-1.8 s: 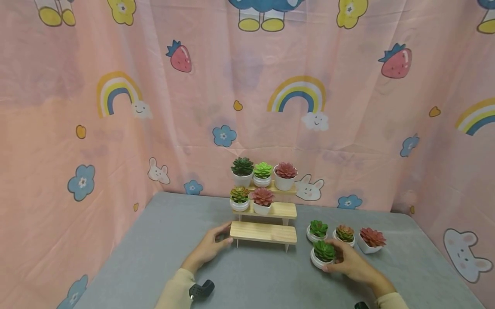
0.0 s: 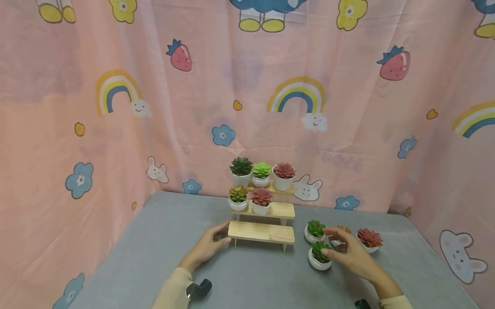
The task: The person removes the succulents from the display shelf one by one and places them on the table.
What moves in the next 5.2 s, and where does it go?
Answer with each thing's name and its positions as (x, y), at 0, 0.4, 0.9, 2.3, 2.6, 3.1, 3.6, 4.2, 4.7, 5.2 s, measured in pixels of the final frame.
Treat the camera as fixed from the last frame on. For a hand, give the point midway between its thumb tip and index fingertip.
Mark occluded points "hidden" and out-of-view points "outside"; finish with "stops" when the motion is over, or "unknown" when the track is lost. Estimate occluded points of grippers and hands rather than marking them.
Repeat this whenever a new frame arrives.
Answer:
pink succulent in white heart-shaped pot: (261, 201) (261, 201) (261, 201) (261, 201) (260, 200) (261, 201) (268, 209) (290, 224) (323, 234) (343, 240)
right hand: (326, 237) (321, 236) (312, 240) (273, 198) (271, 196) (271, 199) (278, 207) (299, 222) (334, 231) (353, 236)

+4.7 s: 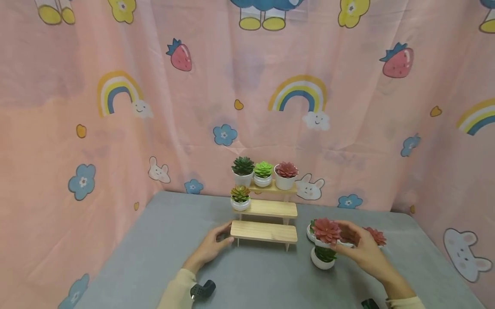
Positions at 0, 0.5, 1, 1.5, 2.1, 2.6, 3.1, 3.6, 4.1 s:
pink succulent in white heart-shaped pot: (326, 233) (346, 239) (355, 243) (356, 251) (354, 256) stops
right hand: (336, 230) (356, 235) (366, 240) (367, 247) (367, 252) (366, 254) (366, 251) (368, 238) (361, 232)

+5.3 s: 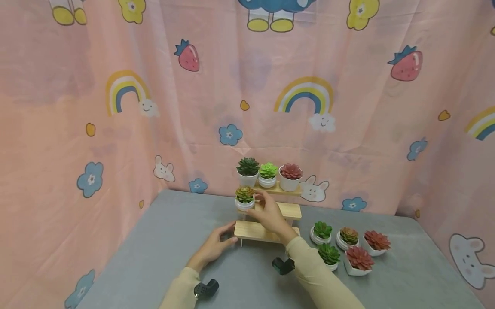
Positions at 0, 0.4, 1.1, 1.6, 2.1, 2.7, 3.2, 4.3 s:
yellow-green succulent in round white pot: (244, 198) (245, 198) (263, 206) (282, 220) (305, 228) (340, 233) (375, 244) (393, 263)
right hand: (257, 198) (252, 197) (268, 206) (288, 219) (310, 224) (346, 230) (380, 241) (398, 259)

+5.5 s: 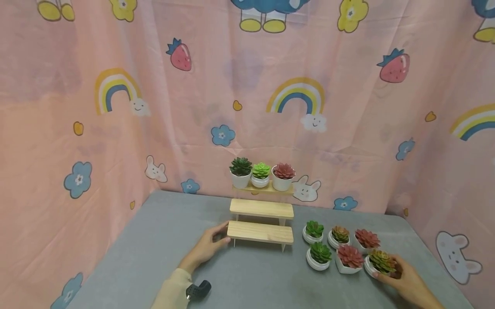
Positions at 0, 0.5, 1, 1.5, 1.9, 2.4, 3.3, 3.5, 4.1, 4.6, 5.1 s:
right hand: (385, 262) (384, 262) (387, 256) (391, 246) (385, 243) (357, 223) (322, 198) (318, 194) (305, 186) (297, 175) (290, 171)

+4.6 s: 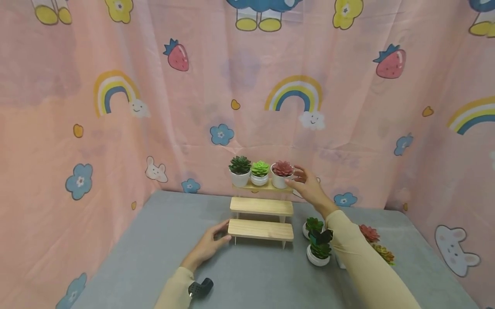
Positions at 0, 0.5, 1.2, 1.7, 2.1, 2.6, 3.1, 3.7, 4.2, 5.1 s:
dark red succulent in tall round white pot: (282, 174) (282, 174) (283, 175) (286, 175) (289, 177) (292, 180) (296, 189) (300, 201) (305, 209) (313, 227)
right hand: (296, 172) (289, 168) (290, 169) (293, 169) (295, 171) (300, 175) (303, 184) (305, 196) (312, 203) (318, 221)

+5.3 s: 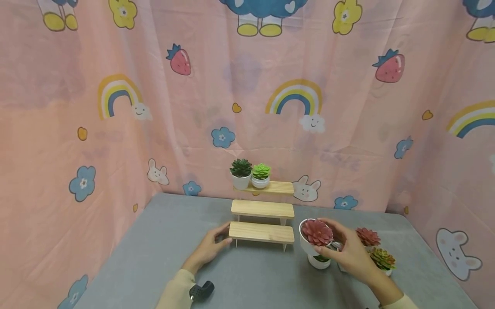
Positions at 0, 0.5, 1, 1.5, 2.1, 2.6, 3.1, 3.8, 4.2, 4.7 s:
dark red succulent in tall round white pot: (316, 236) (324, 253) (332, 265) (332, 271) (330, 276) stops
right hand: (322, 229) (331, 244) (338, 257) (338, 262) (337, 268) (336, 270) (339, 269) (341, 242) (322, 224) (307, 208)

